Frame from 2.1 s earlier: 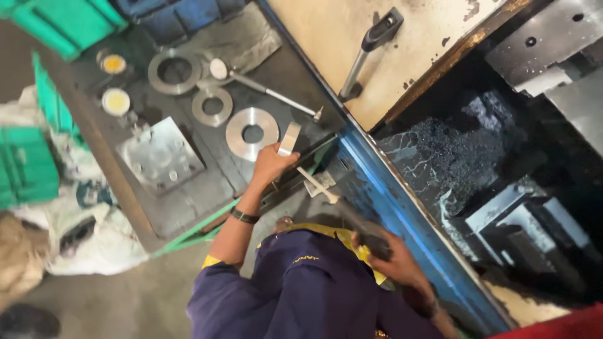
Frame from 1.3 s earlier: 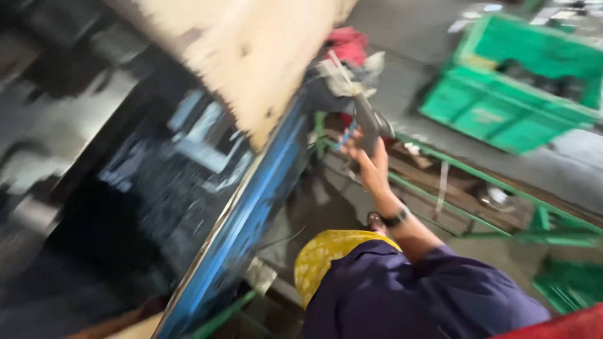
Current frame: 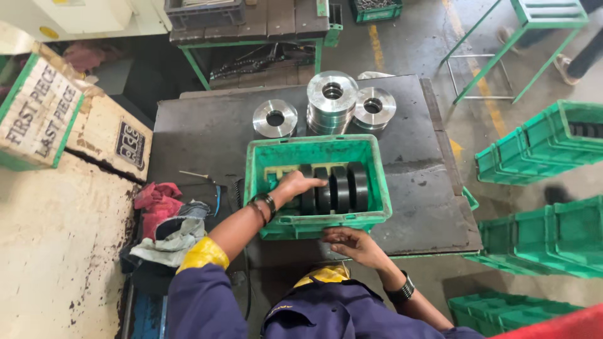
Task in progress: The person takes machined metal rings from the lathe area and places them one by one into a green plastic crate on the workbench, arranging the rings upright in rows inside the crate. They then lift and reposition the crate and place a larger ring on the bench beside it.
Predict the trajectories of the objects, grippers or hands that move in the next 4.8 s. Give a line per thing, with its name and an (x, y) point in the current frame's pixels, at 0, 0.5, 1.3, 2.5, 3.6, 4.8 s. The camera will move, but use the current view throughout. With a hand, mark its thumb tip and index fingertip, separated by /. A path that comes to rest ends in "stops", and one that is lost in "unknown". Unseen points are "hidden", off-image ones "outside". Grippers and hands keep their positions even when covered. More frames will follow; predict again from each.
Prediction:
left hand: (326, 184)/(303, 190) (298, 182)/(297, 183) (299, 191)/(281, 199) (308, 193)/(292, 194) (317, 191)/(299, 197) (312, 192)/(292, 197)
right hand: (333, 247)/(325, 231) (358, 226)/(364, 208) (344, 217)/(350, 209) (356, 199)/(357, 199) stops

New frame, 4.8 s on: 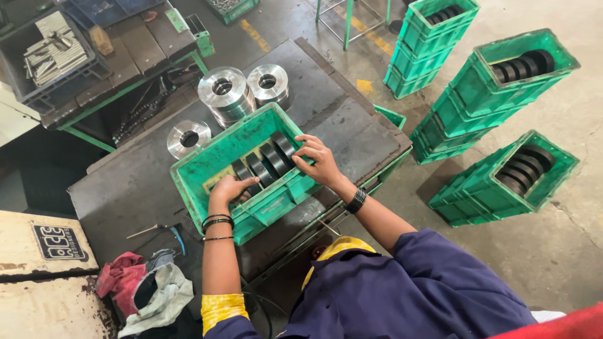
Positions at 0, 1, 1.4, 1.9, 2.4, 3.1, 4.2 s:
left hand: (259, 180)/(245, 195) (231, 169)/(228, 181) (227, 175)/(228, 175) (240, 180)/(239, 178) (239, 188)/(238, 183) stops

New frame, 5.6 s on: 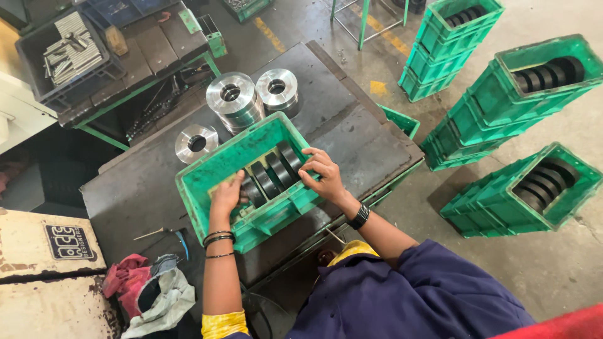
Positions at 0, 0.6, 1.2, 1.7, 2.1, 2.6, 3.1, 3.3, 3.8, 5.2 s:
left hand: (241, 172)/(244, 188) (253, 184)/(241, 198) (260, 210)/(245, 200) (262, 194)/(241, 200) stops

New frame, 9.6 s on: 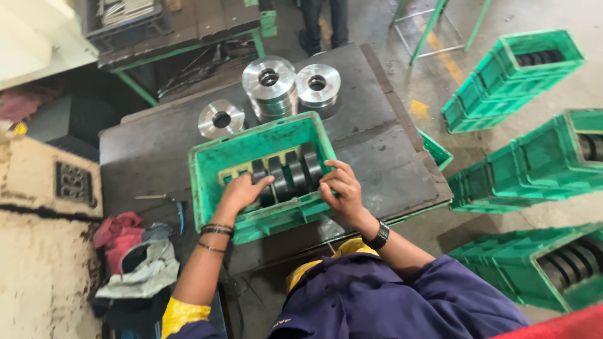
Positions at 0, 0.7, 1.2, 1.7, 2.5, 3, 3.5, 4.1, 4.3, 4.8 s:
left hand: (272, 179)/(252, 184) (267, 181)/(248, 201) (267, 181)/(248, 196) (267, 178)/(259, 186) (265, 181)/(256, 186) (262, 181)/(251, 186) (260, 186)/(252, 193) (267, 186)/(260, 190) (265, 181)/(254, 183) (261, 183)/(257, 186)

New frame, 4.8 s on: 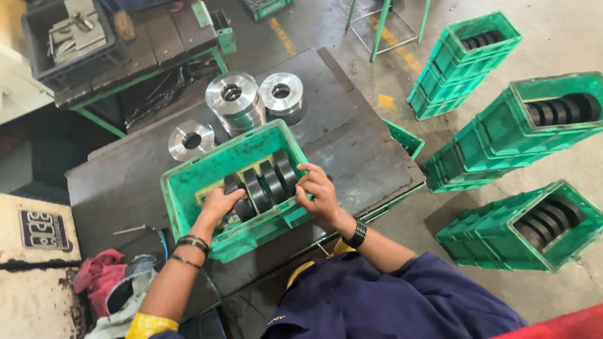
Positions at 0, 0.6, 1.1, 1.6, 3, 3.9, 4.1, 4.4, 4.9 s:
black metal ring blank: (237, 198) (164, 226) outside outside outside outside outside outside outside
left hand: (243, 194)/(240, 197) (166, 250)/(153, 222) outside outside outside outside outside outside outside
right hand: (298, 187)/(300, 190) (290, 194)/(288, 179) outside outside outside outside outside outside outside

